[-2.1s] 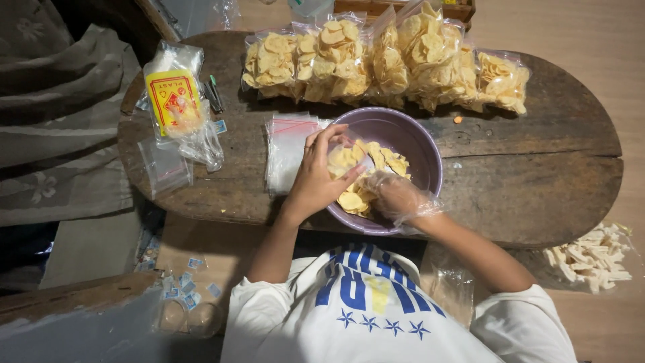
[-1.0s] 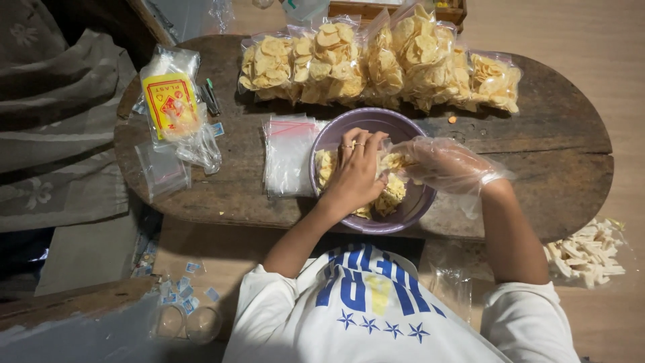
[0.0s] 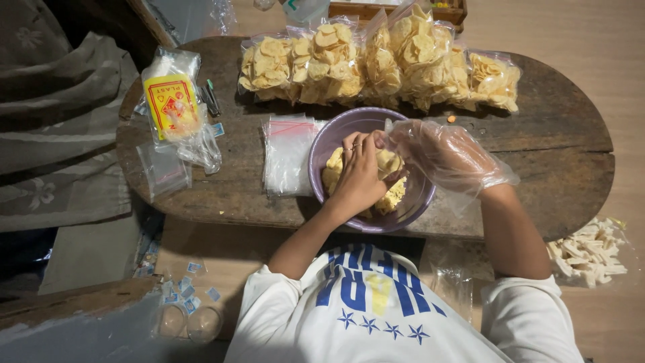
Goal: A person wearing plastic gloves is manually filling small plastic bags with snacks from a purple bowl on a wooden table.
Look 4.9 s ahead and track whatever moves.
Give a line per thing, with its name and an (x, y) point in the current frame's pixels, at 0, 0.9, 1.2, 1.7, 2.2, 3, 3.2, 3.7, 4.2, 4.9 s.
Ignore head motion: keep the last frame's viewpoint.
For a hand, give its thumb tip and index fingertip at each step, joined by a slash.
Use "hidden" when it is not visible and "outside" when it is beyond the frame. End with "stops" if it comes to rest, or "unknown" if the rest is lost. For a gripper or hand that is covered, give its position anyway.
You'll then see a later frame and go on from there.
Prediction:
clear zip bag of chips: (375, 164) (323, 162) (330, 163) (326, 169) (350, 161) (371, 158) (373, 158) (374, 157) (366, 154) (366, 159)
left hand: (382, 178)/(380, 140) (340, 167)/(322, 128) (348, 169)/(339, 130) (343, 179)/(349, 146) (373, 162)/(372, 135) (387, 168)/(377, 135) (387, 167)/(376, 131) (375, 180)/(372, 134) (399, 177)/(359, 114) (381, 192)/(373, 161)
right hand: (406, 154)/(388, 135) (373, 204)/(368, 164) (380, 183)/(382, 174) (371, 206)/(392, 193) (391, 156)/(398, 142) (385, 154)/(396, 148) (387, 139)/(393, 136) (380, 135)/(386, 132) (389, 138)/(385, 148) (405, 145)/(399, 142)

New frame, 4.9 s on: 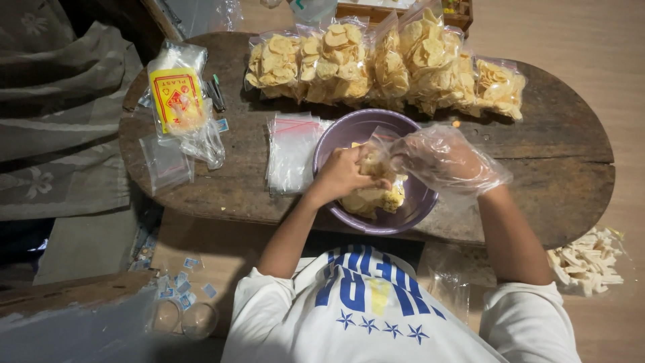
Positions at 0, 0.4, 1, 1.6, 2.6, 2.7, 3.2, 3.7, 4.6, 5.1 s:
clear zip bag of chips: (373, 159) (359, 157) (340, 146) (369, 150) (387, 164) (387, 165) (373, 150) (351, 144) (354, 141) (374, 156)
left hand: (386, 192)/(379, 161) (379, 165)/(359, 162) (349, 156)/(340, 131) (378, 172)/(372, 131) (393, 198)/(383, 162) (394, 196)/(384, 169) (382, 173)/(378, 132) (372, 161)/(358, 137) (369, 160)/(355, 135) (381, 176)/(377, 145)
right hand: (414, 146)/(407, 142) (403, 136)/(398, 126) (372, 205)/(372, 191) (404, 183)/(401, 164) (414, 155)/(401, 141) (414, 152)/(401, 141) (420, 127)/(413, 121) (389, 173)/(390, 169) (377, 200)/(377, 194) (419, 153)/(414, 130)

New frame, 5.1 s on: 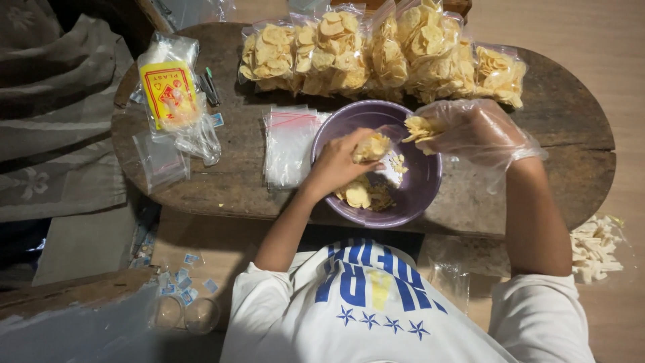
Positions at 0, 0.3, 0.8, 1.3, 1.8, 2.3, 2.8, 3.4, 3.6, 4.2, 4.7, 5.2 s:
clear zip bag of chips: (371, 149) (379, 160) (380, 156) (383, 157) (383, 157) (383, 156) (372, 153) (362, 155) (361, 155) (362, 156) (364, 163) (364, 166)
left hand: (379, 169)/(374, 138) (383, 189)/(385, 149) (393, 184)/(384, 147) (392, 187)/(388, 152) (401, 185)/(395, 146) (396, 180)/(392, 146) (382, 164)/(380, 136) (392, 175)/(389, 144) (388, 176)/(384, 146) (390, 172)/(382, 149) (377, 175)/(376, 161) (380, 162)/(376, 154)
right hand: (417, 146)/(412, 122) (411, 149)/(398, 131) (400, 151)/(390, 135) (410, 150)/(396, 134) (404, 145)/(402, 146) (412, 150)/(404, 140) (423, 116)/(434, 129) (388, 151)/(379, 144) (386, 148)/(370, 138) (387, 147)/(375, 151) (386, 159)/(386, 152) (389, 154)/(394, 149)

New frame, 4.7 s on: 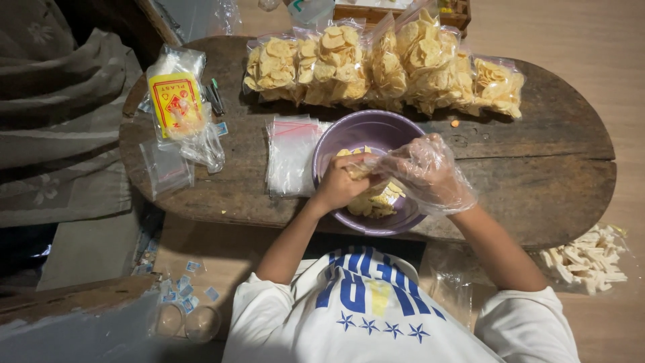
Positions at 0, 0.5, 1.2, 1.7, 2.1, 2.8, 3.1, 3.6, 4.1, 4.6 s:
clear zip bag of chips: (365, 171) (365, 174) (368, 175) (372, 178) (373, 179) (369, 181) (371, 184) (373, 182) (403, 145) (524, 65)
left hand: (378, 183)/(376, 170) (379, 171)/(376, 163) (376, 163)/(375, 161) (373, 163)/(372, 164) (369, 162)/(366, 165) (363, 165)/(358, 170) (372, 169)/(368, 177) (358, 159)/(355, 166) (374, 141)/(368, 141) (300, 131)/(295, 130)
right hand: (385, 167)/(385, 161) (388, 163)/(394, 158) (389, 164)/(390, 163) (386, 166)/(389, 163) (390, 166)/(391, 168) (383, 171)/(385, 165) (383, 170)/(386, 167) (404, 162)/(408, 162) (410, 164)/(426, 141) (541, 84)/(543, 87)

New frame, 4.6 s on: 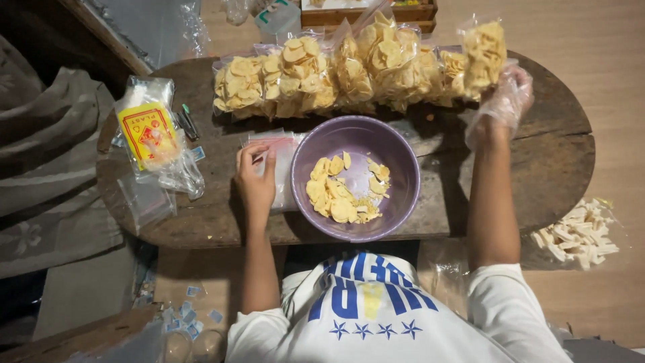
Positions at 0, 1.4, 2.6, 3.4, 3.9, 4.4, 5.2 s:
clear zip bag of chips: (483, 55) (460, 80) stops
clear zip bag: hidden (271, 167) (339, 166) (326, 163) (338, 163) (348, 163) (323, 167)
left hand: (271, 151)/(267, 150) (284, 145)/(266, 144) (353, 177)/(353, 166) (348, 173)/(352, 170) (346, 176)/(348, 174) (316, 169)/(311, 161) (367, 186)/(359, 147)
right hand: (504, 71)/(506, 74) (363, 172)/(363, 160) (350, 173)/(349, 162) (345, 178)/(346, 164) (360, 172)/(360, 171) (364, 181)/(363, 150) (341, 197)/(340, 169)

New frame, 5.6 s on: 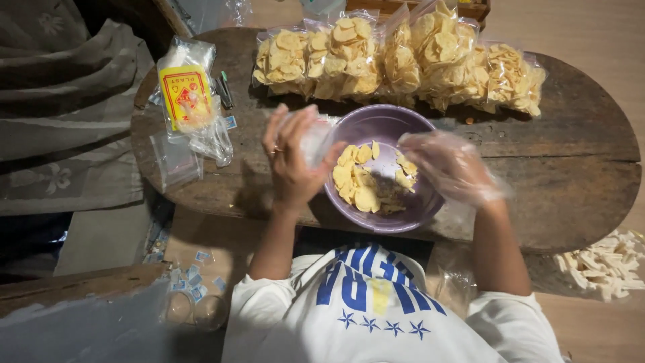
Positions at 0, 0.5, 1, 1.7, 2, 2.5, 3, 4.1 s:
clear zip bag: (316, 141) (333, 150) (333, 149) (344, 149) (357, 152) (391, 159) (397, 161) (402, 175)
handful of yellow chips: hidden (367, 159) (363, 186) (382, 185) (406, 173) (425, 143) (409, 152) (400, 176)
left hand: (345, 142)/(315, 115) (356, 155)/(333, 126) (354, 152)/(333, 125) (364, 165)/(345, 126) (374, 168)/(358, 132) (401, 174)/(390, 138) (411, 181)/(387, 141) (424, 196)/(404, 152)
right hand: (409, 159)/(406, 155) (368, 164)/(372, 155) (364, 203)/(359, 181) (385, 208)/(382, 191) (396, 175)/(398, 161) (423, 135)/(443, 122) (406, 143)/(416, 131) (423, 138)/(425, 118)

